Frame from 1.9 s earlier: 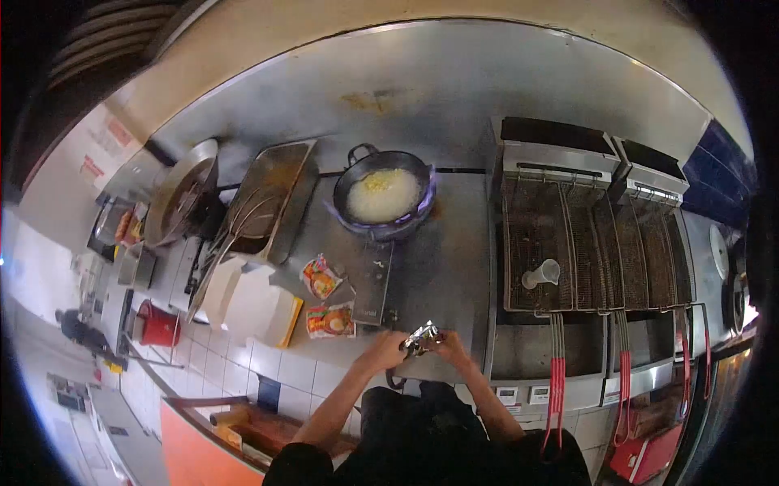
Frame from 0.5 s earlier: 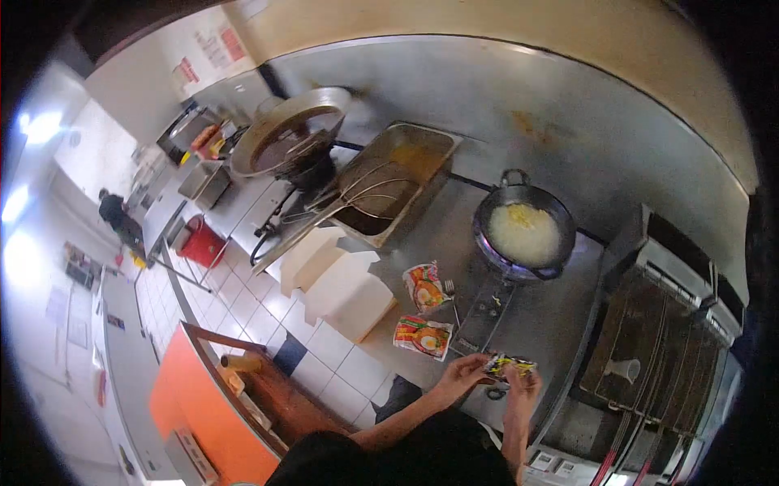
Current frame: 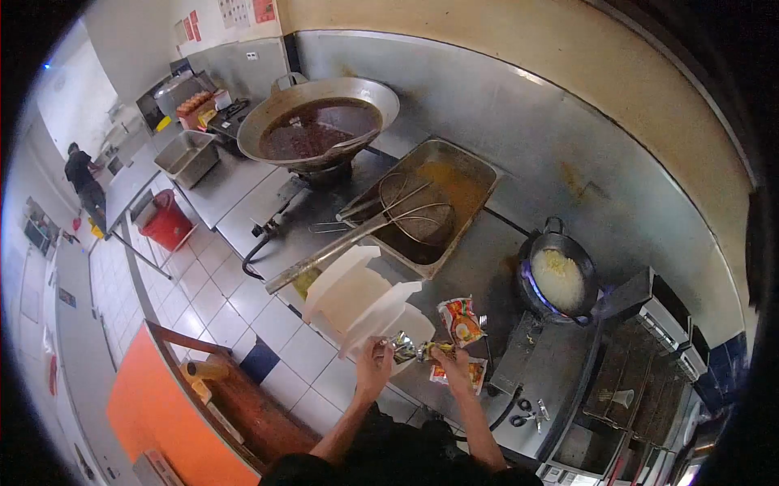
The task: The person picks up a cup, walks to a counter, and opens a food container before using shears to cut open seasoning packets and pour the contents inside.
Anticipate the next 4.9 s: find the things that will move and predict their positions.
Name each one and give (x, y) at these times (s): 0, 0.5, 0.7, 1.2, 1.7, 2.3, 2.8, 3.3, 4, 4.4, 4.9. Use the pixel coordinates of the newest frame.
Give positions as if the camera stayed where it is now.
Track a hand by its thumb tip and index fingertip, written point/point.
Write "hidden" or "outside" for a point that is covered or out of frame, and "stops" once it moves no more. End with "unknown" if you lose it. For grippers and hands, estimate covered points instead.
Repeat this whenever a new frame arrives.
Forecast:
silver foil seasoning packet: (402, 347) (362, 319) (341, 299) (355, 295) (355, 291) (355, 295) (361, 296) (360, 294) (350, 289) (354, 298) (350, 302)
silver foil seasoning packet: (436, 351) (419, 338) (408, 339) (390, 326) (393, 326) (388, 333) (389, 330) (390, 331) (397, 335) stops
left hand: (391, 344)/(387, 340) (357, 312)/(357, 306) (335, 290)/(336, 280) (355, 292)/(355, 290) (348, 294)/(348, 289) (352, 297)/(352, 295) (361, 298)/(359, 296) (357, 296)/(358, 296) (353, 291)/(351, 291) (351, 296)/(351, 293) (350, 299)/(349, 295)
right hand: (438, 344)/(439, 339) (417, 335)/(419, 330) (410, 339)/(415, 329) (396, 331)/(402, 314) (398, 334)/(401, 325) (396, 331)/(401, 329) (397, 335)/(400, 331) (398, 333)/(401, 331) (399, 338)/(406, 332) (397, 337)/(407, 334) (398, 329)/(405, 330)

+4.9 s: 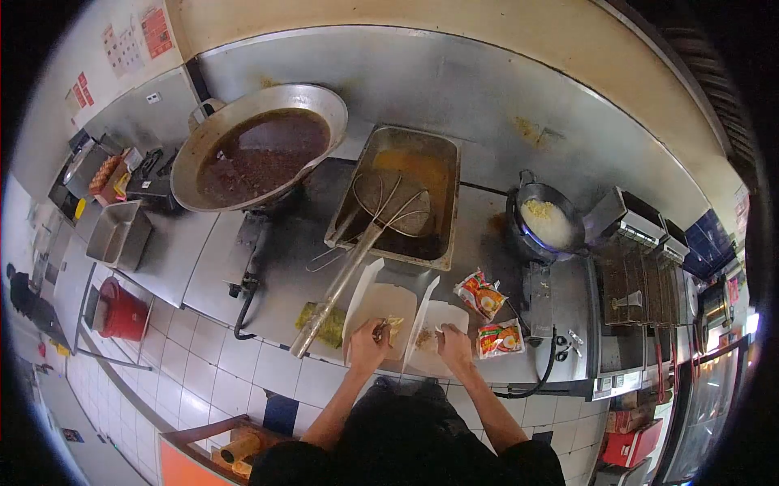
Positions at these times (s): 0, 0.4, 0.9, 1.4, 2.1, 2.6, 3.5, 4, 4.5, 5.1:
silver foil seasoning packet: (388, 327) (385, 327) (385, 323) (385, 326) (379, 326) (375, 330) (371, 336) (502, 361) (617, 387) (632, 391)
silver foil seasoning packet: (438, 332) (439, 334) (436, 332) (439, 326) (453, 335) (443, 340) (496, 344) (510, 336) stops
left hand: (386, 324)/(383, 320) (381, 323)/(378, 319) (382, 318)/(379, 317) (381, 322)/(379, 319) (376, 325)/(373, 323) (370, 328)/(366, 322) (366, 335)/(360, 326) (501, 359)/(494, 350) (603, 380)/(603, 370) (562, 353)/(569, 340)
right hand: (438, 329)/(443, 327) (440, 330)/(446, 330) (438, 325)/(445, 328) (441, 325)/(448, 330) (452, 341)/(453, 340) (446, 340)/(453, 342) (498, 343)/(502, 340) (522, 380)/(518, 373) (618, 390)/(618, 390) (633, 395)/(630, 392)

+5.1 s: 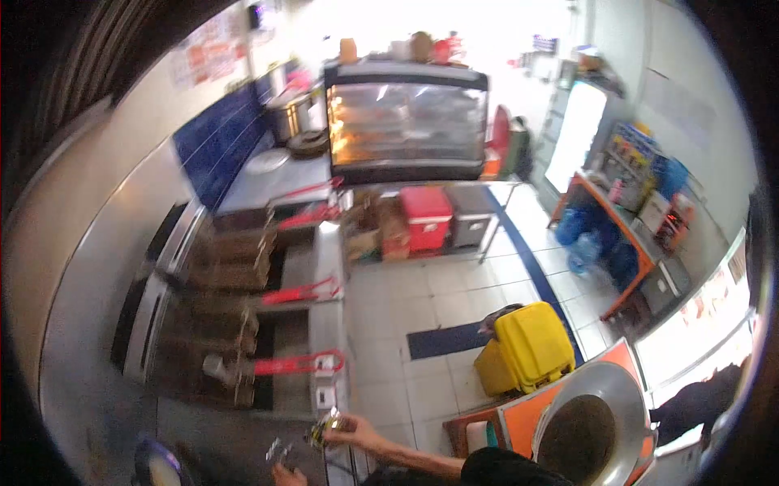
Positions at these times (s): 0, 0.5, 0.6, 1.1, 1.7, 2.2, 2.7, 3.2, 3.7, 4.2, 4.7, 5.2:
silver foil seasoning packet: (323, 428) (321, 432) (321, 433) (320, 437) outside outside outside outside (275, 461) (274, 457) hidden hidden
black-handled scissors: hidden hidden hidden hidden outside outside outside outside (273, 472) (295, 465) stops

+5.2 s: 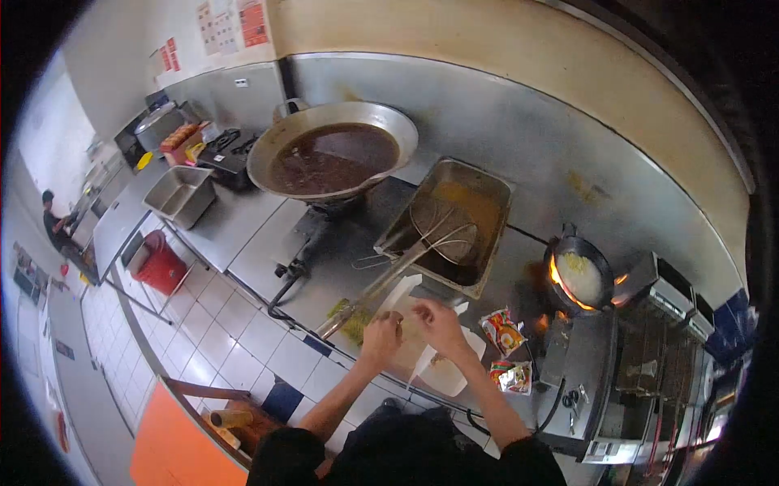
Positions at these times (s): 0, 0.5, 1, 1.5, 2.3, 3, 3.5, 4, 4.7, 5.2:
silver foil seasoning packet: (403, 317) (405, 322) (407, 321) (409, 317) (424, 321) (520, 379) (499, 369) (507, 379) hidden hidden
left hand: (401, 323)/(396, 313) (396, 322)/(402, 317) (399, 321)/(402, 318) (408, 319)/(410, 310) (425, 320)/(426, 318) (521, 375)/(520, 371) (497, 364)/(493, 364) (506, 373)/(503, 366) (509, 384)/(507, 379) (499, 383)/(501, 376)
right hand: (421, 309)/(422, 304) (415, 319)/(415, 316) (414, 316)/(410, 306) (420, 311)/(422, 302) (495, 333)/(501, 326) (532, 396)/(535, 393) (498, 376)/(514, 363) (520, 379)/(528, 371) (512, 399)/(516, 392) (508, 396)/(512, 393)

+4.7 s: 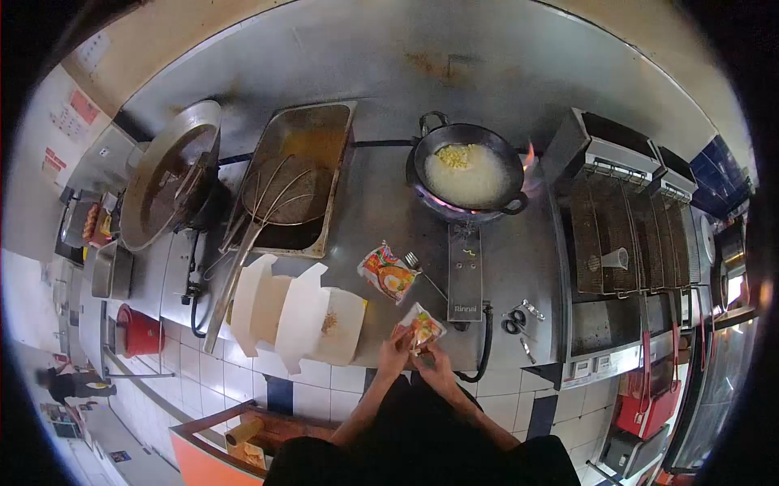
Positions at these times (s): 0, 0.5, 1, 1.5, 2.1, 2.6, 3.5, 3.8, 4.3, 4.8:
red and white instant noodle wrapper: (421, 328) (415, 324) (410, 316) (411, 320) (409, 320) (414, 317) (417, 328) stops
red and white instant noodle wrapper: (388, 272) (388, 272) (388, 272) (388, 272) (388, 272) (388, 272) (388, 267) (390, 268) (407, 275) (445, 350)
dark sauce and oil sachet: hidden hidden hidden hidden hidden (395, 334) (382, 322) stops
left hand: (410, 334)/(410, 327) (402, 333)/(403, 325) (400, 330)/(400, 322) (401, 321)/(397, 317) (400, 325)/(395, 320) (406, 327)/(404, 322) (376, 276)/(373, 270) (378, 252)/(373, 246) (404, 287)/(395, 275) (420, 348)/(420, 337)
right hand: (414, 353)/(417, 344) (414, 348)/(419, 342) (412, 347)/(414, 334) (415, 341)/(416, 326) (423, 331)/(426, 328) (419, 338)/(428, 329) (463, 326)/(462, 331) (469, 322)/(459, 327) (458, 334)/(447, 342) (476, 331)/(460, 332)

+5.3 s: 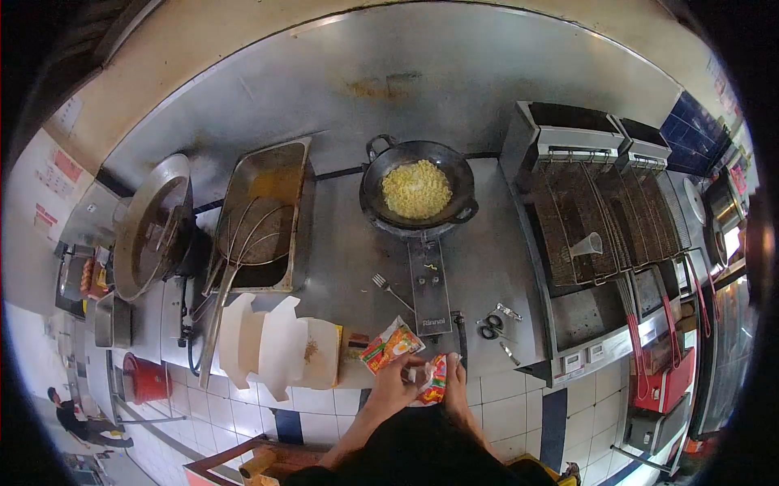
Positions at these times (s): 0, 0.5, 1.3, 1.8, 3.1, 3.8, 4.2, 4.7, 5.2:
red and white instant noodle wrapper: (433, 379) (421, 375) (487, 317) (489, 303) stops
dark sauce and oil sachet: (357, 346) (357, 346) (357, 346) (357, 346) (357, 346) (331, 387) (313, 391) (335, 413) (570, 432)
dark sauce and oil sachet: hidden hidden (388, 366) (404, 385) (432, 376) (353, 386) (310, 393) (333, 418) (572, 439)
left hand: (424, 371)/(419, 359) (421, 375)/(417, 362) (384, 360)/(383, 351) (403, 386)/(400, 383) (354, 357)/(345, 349) (330, 384)/(328, 377) (298, 394)/(295, 384) (320, 411)/(318, 407) (432, 410)/(427, 409)
right hand: (457, 354)/(443, 362) (448, 350)/(431, 360) (498, 334)/(519, 328) (411, 379)/(409, 373) (445, 365)/(445, 364) (347, 364)/(344, 362) (308, 381)/(309, 378) (333, 407)/(336, 403) (588, 432)/(580, 434)

